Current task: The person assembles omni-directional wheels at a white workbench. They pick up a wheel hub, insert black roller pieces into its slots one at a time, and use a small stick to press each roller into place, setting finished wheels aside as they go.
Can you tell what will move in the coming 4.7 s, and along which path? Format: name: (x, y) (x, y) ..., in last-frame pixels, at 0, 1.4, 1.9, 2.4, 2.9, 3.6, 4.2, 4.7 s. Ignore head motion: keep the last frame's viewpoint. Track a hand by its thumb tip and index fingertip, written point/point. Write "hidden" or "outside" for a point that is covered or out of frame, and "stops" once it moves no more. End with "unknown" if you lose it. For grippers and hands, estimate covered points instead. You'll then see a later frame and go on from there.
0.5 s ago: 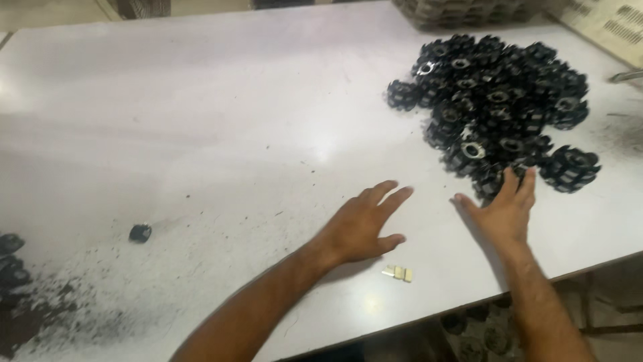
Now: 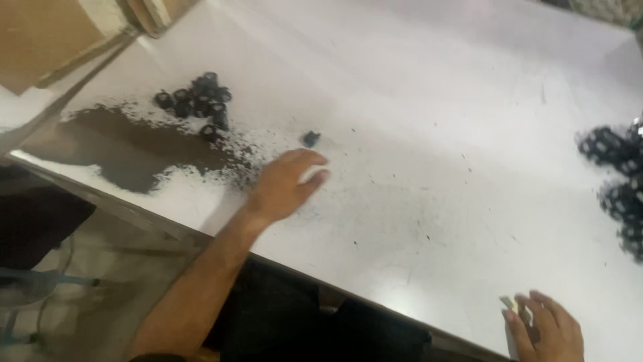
small cream-handled blade tool: (515, 307) hidden (430, 252) (455, 281) (457, 284) (412, 276) (402, 270) (391, 257)
bunch of black rollers: (199, 103) (206, 94) (282, 124) (365, 137) stops
handful of black rollers: hidden hidden hidden (360, 177) (365, 191) (356, 223) stops
black roller: hidden hidden hidden hidden hidden (357, 255) (365, 274) (367, 273)
black roller: (209, 79) (208, 70) (280, 77) (280, 77) (280, 77) (280, 77) (280, 77) hidden
left hand: (326, 174)/(323, 162) (205, 50)/(206, 44) (317, 98)/(316, 94) (361, 166)/(348, 143) (384, 212)/(375, 192) (357, 270)/(336, 257) (358, 286)/(365, 264) (351, 283)/(363, 270)
right hand: (508, 309)/(523, 301) (401, 234)/(407, 237) (418, 252)/(422, 256) (440, 287)/(444, 284) (442, 280)/(446, 278) (397, 281)/(410, 275) (397, 287)/(395, 282) (367, 295)/(378, 270)

